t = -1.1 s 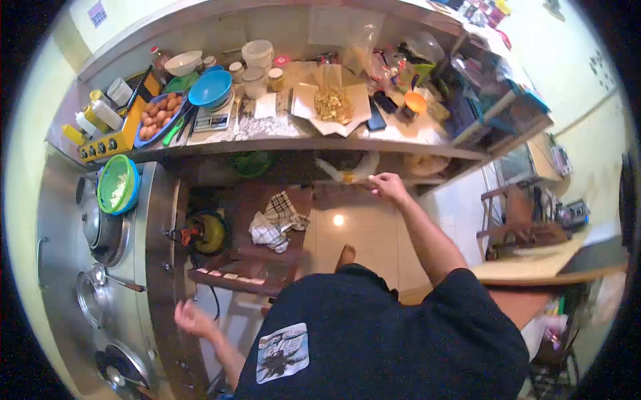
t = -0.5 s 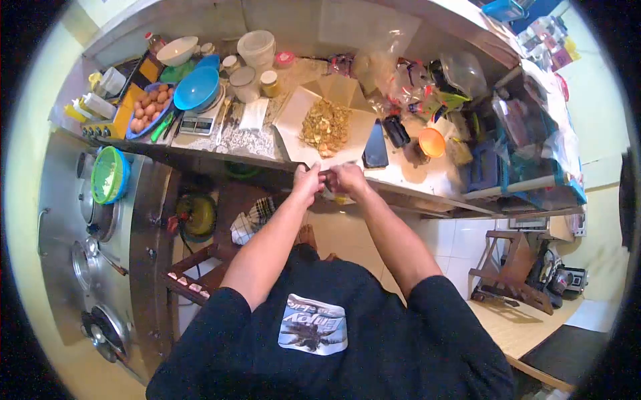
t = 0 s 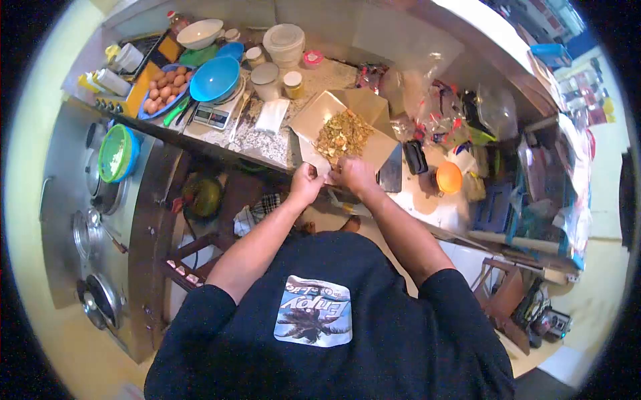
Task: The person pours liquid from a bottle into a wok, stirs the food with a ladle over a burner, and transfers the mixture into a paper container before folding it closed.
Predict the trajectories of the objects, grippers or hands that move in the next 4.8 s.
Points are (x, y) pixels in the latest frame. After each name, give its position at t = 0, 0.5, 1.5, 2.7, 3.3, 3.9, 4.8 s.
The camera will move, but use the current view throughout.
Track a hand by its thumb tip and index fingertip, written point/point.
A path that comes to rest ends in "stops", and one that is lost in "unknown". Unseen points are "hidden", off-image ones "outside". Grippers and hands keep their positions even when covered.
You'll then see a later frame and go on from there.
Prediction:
brown paper food container: (344, 136) (344, 136) (339, 134) (328, 132) (329, 143) stops
left hand: (326, 172)/(321, 167) (322, 171)/(315, 167) (316, 167)/(304, 145) (300, 149)/(296, 135) (294, 144)/(279, 120) (312, 159)/(306, 127) (311, 143)/(316, 127)
right hand: (334, 170)/(344, 167) (351, 132)/(353, 138) (348, 126)/(351, 127) (373, 131)/(365, 94) (366, 143)/(370, 133) (365, 142)/(368, 134) (349, 154)/(354, 129)

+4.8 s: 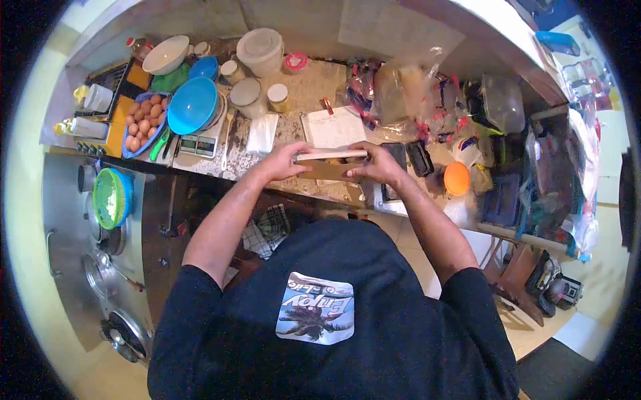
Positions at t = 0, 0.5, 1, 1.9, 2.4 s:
left hand: (309, 166)/(311, 147) (303, 166)/(332, 157) (324, 163)/(337, 149) (322, 165)/(327, 152) (325, 164)/(340, 151)
right hand: (351, 173)/(353, 143) (352, 167)/(344, 147) (351, 166)/(351, 153) (349, 167)/(348, 156) (352, 163)/(346, 150)

